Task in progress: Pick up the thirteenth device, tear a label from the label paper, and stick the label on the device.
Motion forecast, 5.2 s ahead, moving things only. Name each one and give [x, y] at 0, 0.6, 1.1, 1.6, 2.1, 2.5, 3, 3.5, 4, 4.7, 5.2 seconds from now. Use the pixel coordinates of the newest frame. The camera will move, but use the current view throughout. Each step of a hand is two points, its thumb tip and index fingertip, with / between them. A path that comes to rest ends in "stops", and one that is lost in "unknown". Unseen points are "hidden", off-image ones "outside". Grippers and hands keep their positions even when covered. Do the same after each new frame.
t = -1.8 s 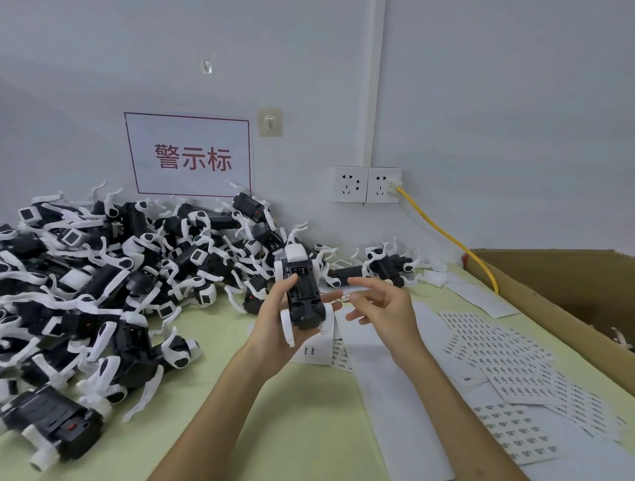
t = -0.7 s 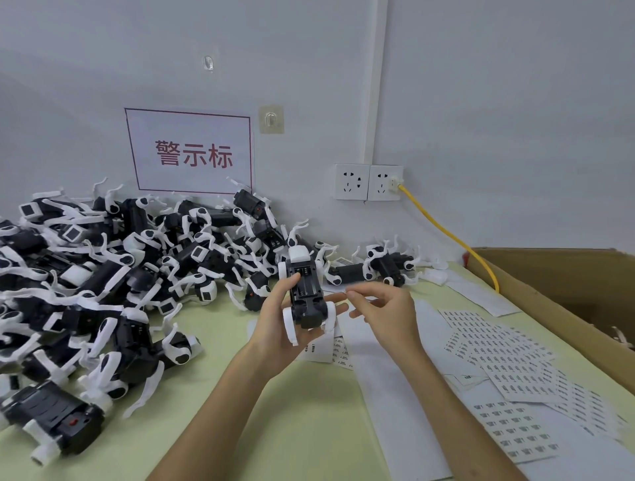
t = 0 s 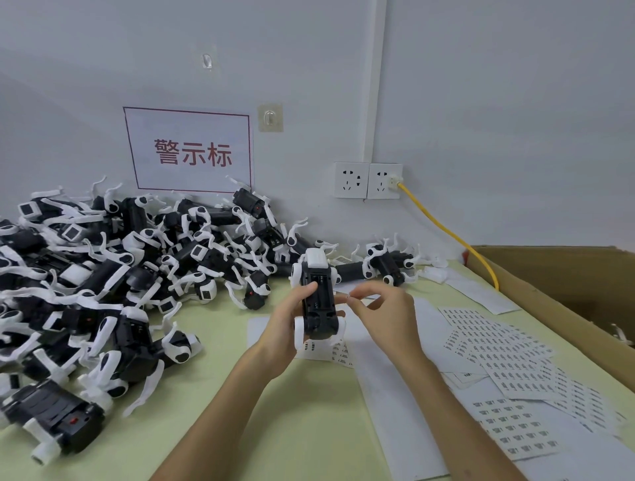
black and white robot dog toy: [317, 296] [296, 283] [272, 284] [271, 272] [285, 274] [289, 274] [292, 272] [291, 274] [289, 273] stops
small white label: hidden hidden hidden [297, 288] [298, 283] [304, 278] [307, 276] [306, 276] [305, 278] stops
left hand: [316, 281]/[342, 288] [301, 276]/[312, 279] [287, 279]/[281, 284] [272, 267]/[288, 270] [291, 272]/[296, 289] [301, 275]/[314, 287] [312, 276]/[325, 287] [310, 277]/[326, 289] [308, 278]/[313, 292] [307, 283]/[308, 290] [306, 285]/[303, 295]
right hand: [345, 298]/[347, 298] [359, 280]/[360, 281] [333, 289]/[316, 280] [312, 309]/[293, 293] [314, 309]/[295, 285] [317, 304]/[300, 282] [319, 302]/[303, 279] [318, 303]/[304, 280] [317, 305]/[302, 282] stops

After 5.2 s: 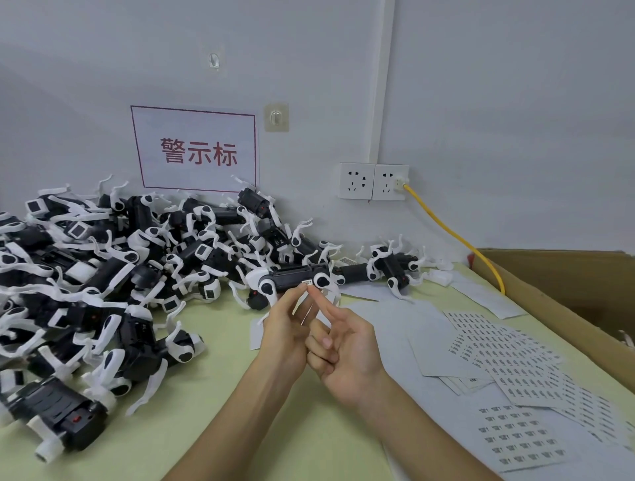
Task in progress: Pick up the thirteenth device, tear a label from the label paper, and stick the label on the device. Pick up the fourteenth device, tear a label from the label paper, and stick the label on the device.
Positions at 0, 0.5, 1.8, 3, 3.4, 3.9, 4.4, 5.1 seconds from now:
black and white robot dog toy: [292, 278] [288, 283] [291, 279] [307, 280] [344, 287] hidden hidden hidden
black and white robot dog toy: [256, 300] [256, 300] [256, 300] [256, 300] [256, 300] [265, 284] [274, 289] [333, 284]
left hand: [311, 286]/[307, 296] [305, 290]/[307, 298] [302, 281]/[303, 292] [311, 285]/[322, 297] [303, 294]/[314, 297] [277, 301]/[278, 296] [274, 292]/[273, 300] [303, 286]/[298, 297]
right hand: [321, 308]/[303, 287] [322, 309]/[301, 292] [352, 292]/[329, 289] [318, 296]/[325, 279] [356, 287]/[347, 293] [489, 294]/[481, 291] [382, 292]/[372, 285] [338, 291]/[327, 296]

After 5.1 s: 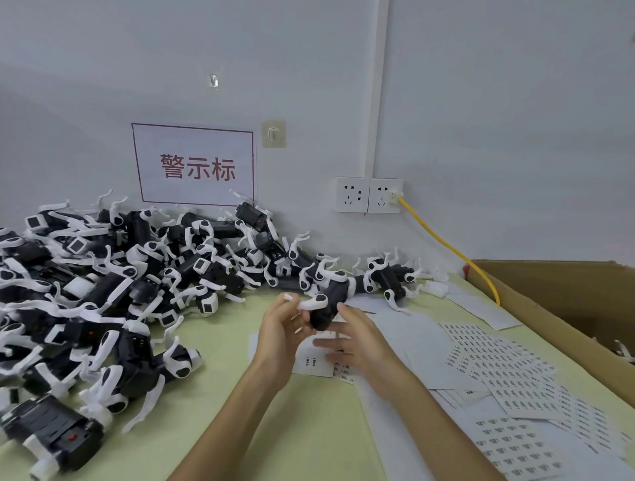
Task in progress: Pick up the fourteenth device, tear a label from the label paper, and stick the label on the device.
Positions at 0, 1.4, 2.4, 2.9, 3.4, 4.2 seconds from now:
black and white robot dog toy: [328, 300] [329, 318] [286, 309] [291, 315] [279, 302] [276, 299]
white label sheet, mostly peeled: [314, 355] [314, 355] [314, 355] [312, 358] [324, 334] [325, 326]
left hand: [300, 300]/[295, 310] [322, 300]/[335, 320] [270, 294]/[292, 301] [278, 300]/[303, 312] [265, 288]/[296, 295] [259, 291]/[295, 294]
right hand: [335, 304]/[324, 310] [329, 307]/[328, 304] [326, 323]/[325, 308] [324, 348]/[319, 323] [341, 321]/[336, 313] [327, 331]/[325, 314]

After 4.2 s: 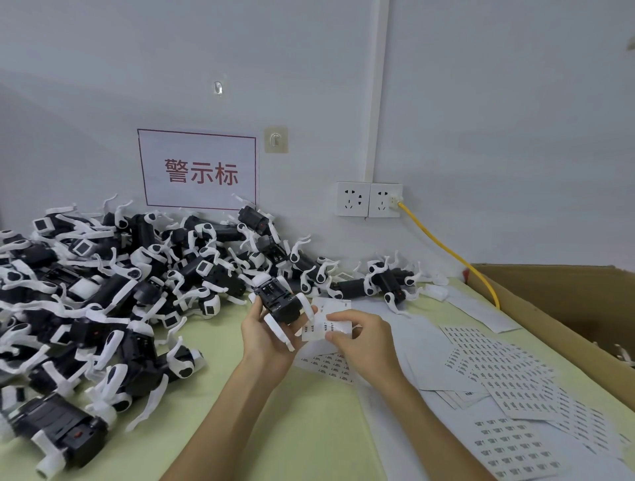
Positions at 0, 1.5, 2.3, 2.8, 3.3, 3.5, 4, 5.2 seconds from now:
black and white robot dog toy: [278, 300] [298, 305] [294, 305] [301, 306] [301, 307] [300, 306] [297, 305] [276, 299]
white label sheet, mostly peeled: [326, 320] [331, 322] [326, 333] [321, 353] [321, 355] [318, 355] [317, 357] [307, 344]
left hand: [261, 293]/[296, 296] [284, 288]/[313, 300] [276, 288]/[310, 302] [281, 289]/[319, 307] [282, 289]/[320, 309] [281, 288]/[319, 308] [280, 285]/[319, 305] [267, 283]/[301, 296]
right hand: [328, 332]/[326, 316] [323, 344]/[322, 350] [318, 341]/[317, 348] [315, 348]/[322, 360] [316, 347]/[319, 357] [312, 351]/[317, 359] [310, 347]/[314, 360] [314, 338]/[310, 340]

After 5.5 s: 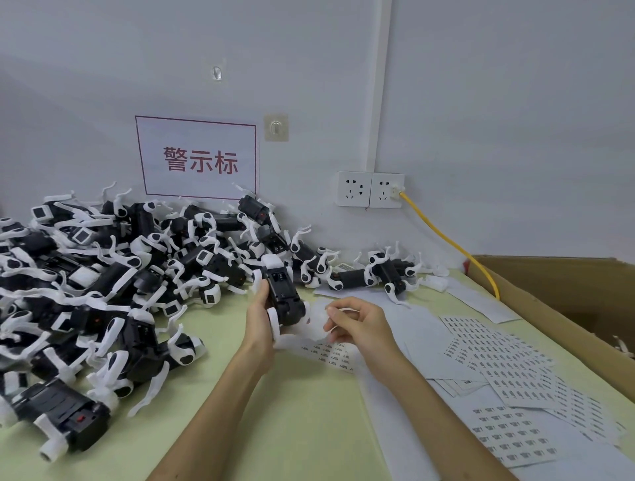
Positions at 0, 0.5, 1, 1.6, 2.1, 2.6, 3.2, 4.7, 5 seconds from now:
black and white robot dog toy: [283, 292] [264, 279] [274, 283] [283, 287] [277, 286] [278, 287] [271, 284] [294, 278] [297, 277]
white label sheet, mostly peeled: [309, 323] [304, 336] stops
small white label: [327, 310] hidden hidden hidden hidden hidden hidden [301, 285] [306, 282]
left hand: [266, 275]/[294, 279] [256, 270]/[280, 271] [261, 273]/[292, 279] [278, 272]/[312, 286] [275, 272]/[308, 284] [275, 275]/[309, 285] [269, 273]/[301, 281] [289, 275]/[315, 284] [299, 276]/[320, 292]
right hand: [329, 311]/[326, 312] [337, 301]/[335, 302] [338, 313]/[335, 293] [339, 323]/[320, 291] [324, 318]/[321, 311] [321, 318]/[320, 312] [327, 318]/[325, 313] [313, 322]/[295, 291] [316, 319]/[300, 288]

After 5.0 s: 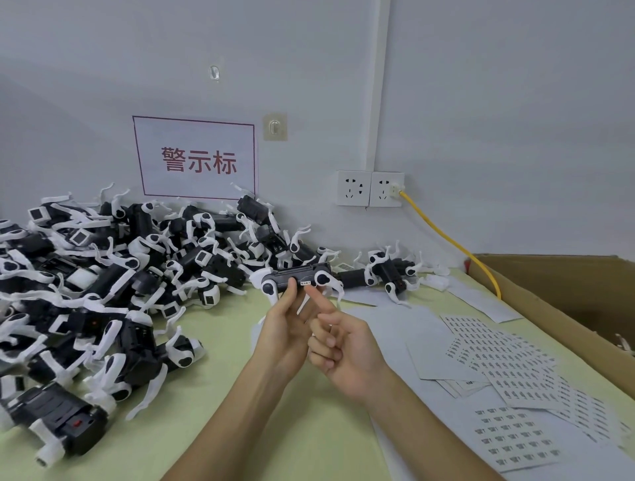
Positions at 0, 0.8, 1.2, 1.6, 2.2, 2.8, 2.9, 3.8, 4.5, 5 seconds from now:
black and white robot dog toy: [296, 278] [294, 278] [294, 279] [293, 280] [285, 283] [274, 281] [277, 280] [299, 283] [301, 281] [304, 278]
left hand: [298, 277]/[320, 292] [309, 281]/[320, 288] [309, 282]/[319, 287] [309, 283]/[318, 289] [301, 287]/[300, 292] [291, 286]/[295, 287] [294, 283]/[301, 284] [303, 282]/[320, 287] [312, 288]/[312, 293] [295, 280]/[316, 287]
right hand: [315, 320]/[299, 288] [319, 316]/[305, 288] [319, 316]/[304, 288] [318, 316]/[303, 288] [315, 318]/[296, 294] [322, 310]/[301, 296] [327, 307]/[304, 297] [337, 293]/[332, 276] [330, 294]/[327, 280] [335, 291]/[330, 280]

